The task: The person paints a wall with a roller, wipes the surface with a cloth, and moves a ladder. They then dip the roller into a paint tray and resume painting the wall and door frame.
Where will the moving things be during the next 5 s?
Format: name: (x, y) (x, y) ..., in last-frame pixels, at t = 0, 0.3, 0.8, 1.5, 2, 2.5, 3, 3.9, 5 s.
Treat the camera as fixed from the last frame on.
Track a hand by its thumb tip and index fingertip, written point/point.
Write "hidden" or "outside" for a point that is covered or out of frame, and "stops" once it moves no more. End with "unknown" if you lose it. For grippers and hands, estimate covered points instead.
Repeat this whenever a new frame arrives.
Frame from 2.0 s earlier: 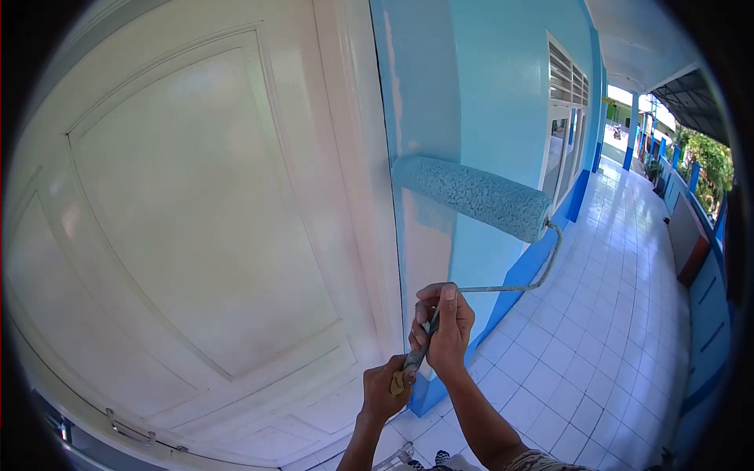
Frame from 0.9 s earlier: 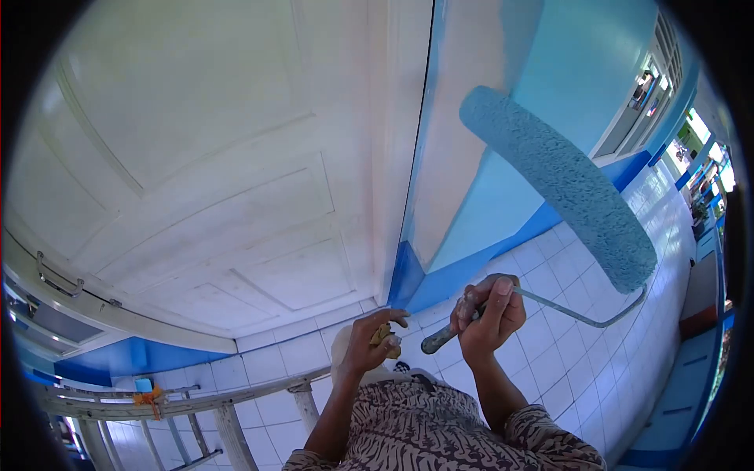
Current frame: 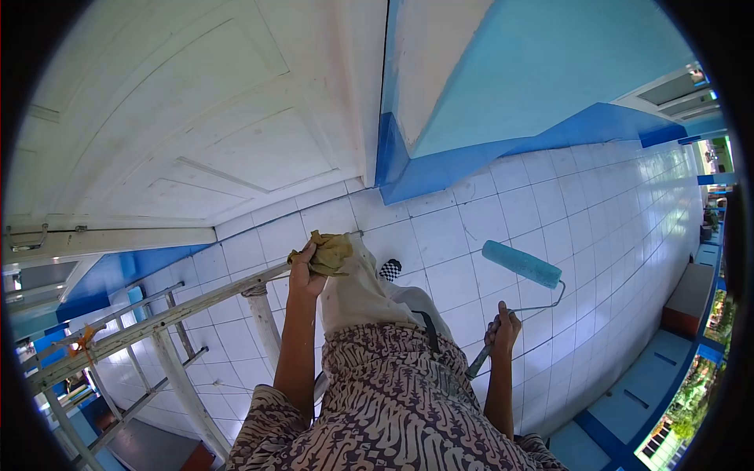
blue paint roller: (522, 265) (515, 250) (487, 239) (453, 231) (456, 219) (455, 229) (420, 282) (411, 226) (369, 152)
yellow cloth rag: (328, 253) (335, 271) (384, 277) (392, 218) (400, 209) (405, 261) (363, 385) (259, 423) (263, 438)
metal stepladder: (159, 353) (159, 353) (159, 353) (159, 353) (159, 353) (159, 353) (159, 353) (126, 376) (91, 391)
left hand: (312, 241)/(321, 236) (310, 261)/(324, 256) (378, 270)/(379, 267) (395, 217)/(392, 221) (408, 212)/(400, 204) (401, 256)/(401, 264) (352, 381)/(354, 381) (267, 426)/(261, 430) (261, 438)/(258, 434)
right hand: (503, 302)/(502, 320) (503, 285)/(505, 303) (486, 268)/(491, 279) (458, 251)/(463, 257) (466, 238)/(468, 243) (458, 256)/(462, 264) (434, 312)/(445, 321) (419, 256)/(430, 262) (374, 189)/(383, 199)

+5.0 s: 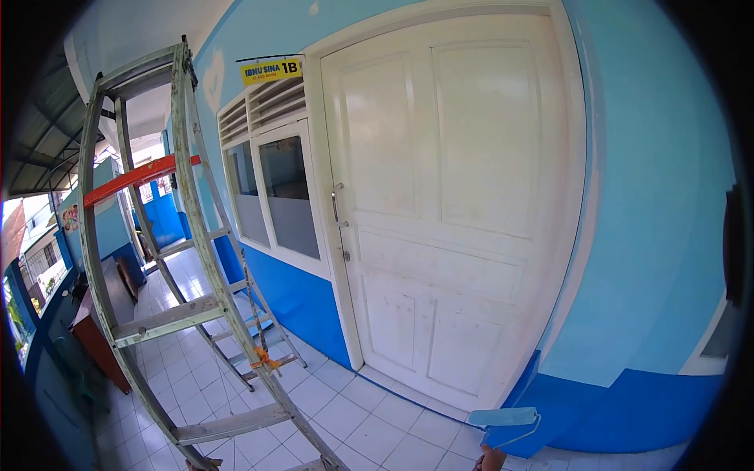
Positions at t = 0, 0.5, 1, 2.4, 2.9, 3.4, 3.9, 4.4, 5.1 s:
blue paint roller: (503, 418) (540, 395) (584, 359) (622, 240) (614, 211) (608, 209) (594, 139) (598, 150) (601, 183)
yellow cloth rag: (210, 464) hidden hidden hidden (508, 303) (506, 296) (504, 289) (507, 297) (498, 300)
metal stepladder: (183, 288) (184, 298) (187, 309) hidden hidden hidden hidden hidden hidden

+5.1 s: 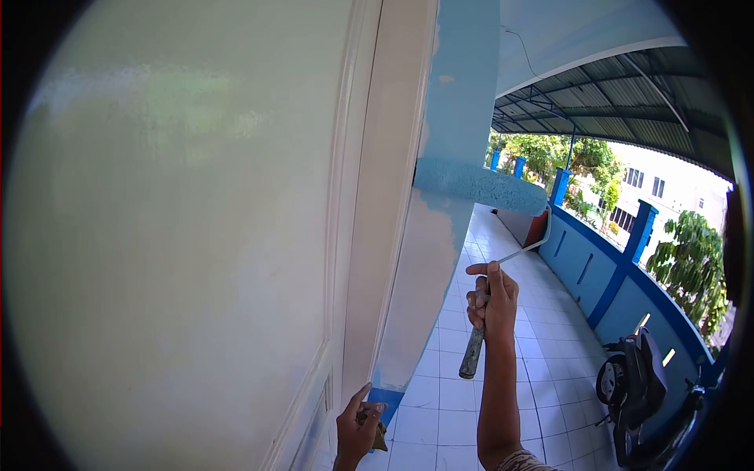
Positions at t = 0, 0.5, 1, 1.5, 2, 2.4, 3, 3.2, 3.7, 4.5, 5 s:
blue paint roller: (483, 187) (486, 169) (485, 173) (479, 201) (483, 185) (474, 222) (477, 227) (467, 255) (448, 302) (437, 331) (445, 312)
yellow cloth rag: (375, 431) (374, 444) (376, 449) (387, 453) (395, 451) (402, 456) (444, 434) (446, 444) (428, 466) hidden hidden
left hand: (380, 406)/(369, 387) (377, 419)/(367, 399) (381, 424)/(374, 406) (396, 431)/(390, 415) (407, 436)/(404, 423) (413, 439)/(412, 427) (450, 403)/(453, 399) (451, 408)/(450, 415) (436, 435)/(433, 445) (435, 452)/(429, 461) (435, 440)/(429, 447)
right hand: (498, 258)/(470, 274) (500, 241)/(472, 257) (500, 242)/(473, 257) (490, 273)/(463, 290) (496, 256)/(469, 273) (484, 291)/(459, 308) (486, 300)/(460, 316) (477, 323)/(453, 338) (458, 360)/(437, 373) (449, 381)/(429, 394) (453, 369)/(432, 381)

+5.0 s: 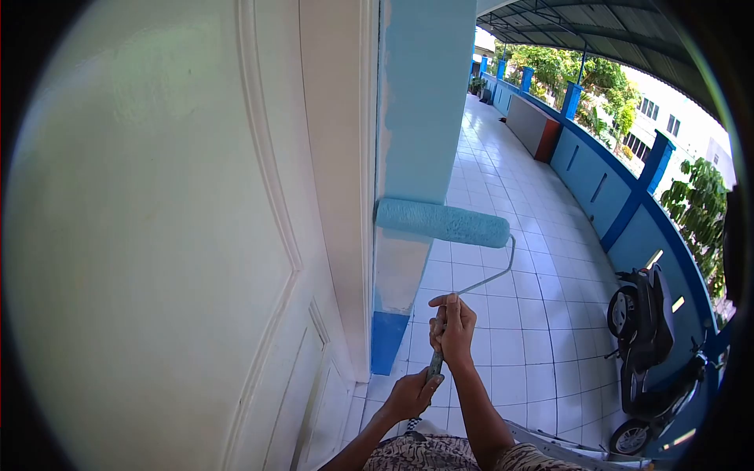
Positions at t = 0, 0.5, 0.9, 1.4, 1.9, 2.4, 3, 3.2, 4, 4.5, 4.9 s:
blue paint roller: (444, 224) (446, 228) (448, 227) (453, 211) (452, 217) (486, 36) (467, 131) (474, 105) (480, 70) (491, 13) outside
yellow cloth rag: hidden hidden hidden hidden hidden (432, 368) (422, 394) (439, 381) (431, 379) (394, 396) (396, 397)
left hand: (438, 376)/(432, 383) (436, 380)/(428, 386) (438, 379)/(431, 386) (445, 372)/(436, 381) (448, 373)/(439, 382) (437, 331)/(447, 333) (432, 354)/(437, 346) (453, 339)/(451, 331) (432, 334)/(443, 335) (383, 356)/(399, 360) (384, 360)/(402, 365)
right hand: (455, 294)/(432, 308) (454, 298)/(431, 311) (455, 298)/(433, 312) (462, 288)/(439, 303) (466, 288)/(442, 304) (517, 126)/(480, 149) (487, 214)/(454, 237) (492, 197)/(457, 217) (503, 276)/(491, 253) (500, 192)/(489, 169) (514, 112)/(527, 86)

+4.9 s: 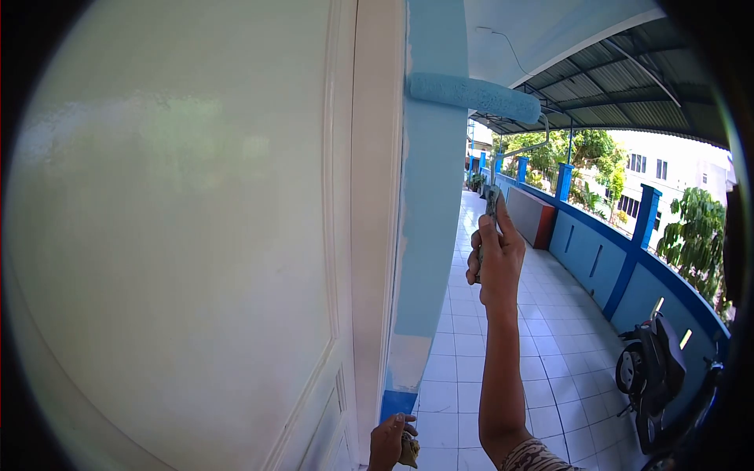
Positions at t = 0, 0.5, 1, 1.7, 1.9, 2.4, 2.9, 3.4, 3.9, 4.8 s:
blue paint roller: (476, 97) (473, 70) (469, 57) (468, 17) (469, 16) outside outside outside (467, 5) (467, 147)
left hand: (397, 415)/(413, 422) (398, 418)/(412, 424) (396, 421)/(407, 427) (397, 424)/(410, 431) (397, 423)/(410, 430) (392, 417)/(405, 429) (397, 419)/(409, 427) (405, 417)/(420, 423) (398, 423)/(411, 427) (403, 429)/(417, 438)
right hand: (485, 223)/(496, 201) (482, 189)/(492, 170) (484, 172)/(494, 153) (486, 108)/(492, 94) (486, 111)/(493, 97) (483, 68)/(490, 57) (487, 69)/(490, 59) (484, 39)/(482, 35) (484, 79)/(489, 67) (478, 279)/(488, 253)

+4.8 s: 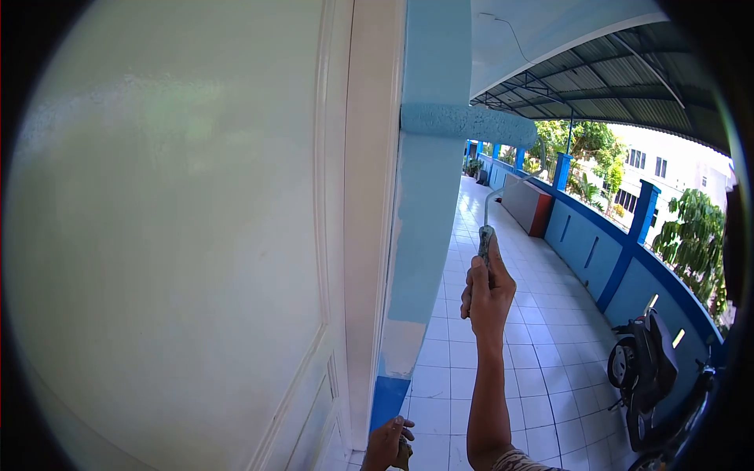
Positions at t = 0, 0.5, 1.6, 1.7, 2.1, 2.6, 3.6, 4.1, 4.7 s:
blue paint roller: (470, 124) (470, 124) (469, 146) (472, 128) (458, 210) (462, 187) (450, 246) (440, 289) (439, 284)
yellow cloth rag: (403, 452) (404, 454) (410, 456) (411, 456) (411, 459) (412, 461) (407, 465) (412, 467) (414, 454)
left hand: (396, 418)/(411, 428) (397, 419)/(411, 429) (407, 421)/(419, 430) (407, 421)/(420, 430) (409, 423)/(421, 433) (410, 426)/(421, 436) (406, 432)/(417, 438) (411, 433)/(421, 440) (417, 421)/(420, 414)
right hand: (478, 263)/(490, 237) (485, 263)/(495, 239) (477, 278)/(486, 254) (480, 267)/(489, 242) (456, 339)/(468, 315) (461, 324)/(473, 300) (444, 364)/(456, 343) (437, 391)/(449, 371) (434, 388)/(447, 368)

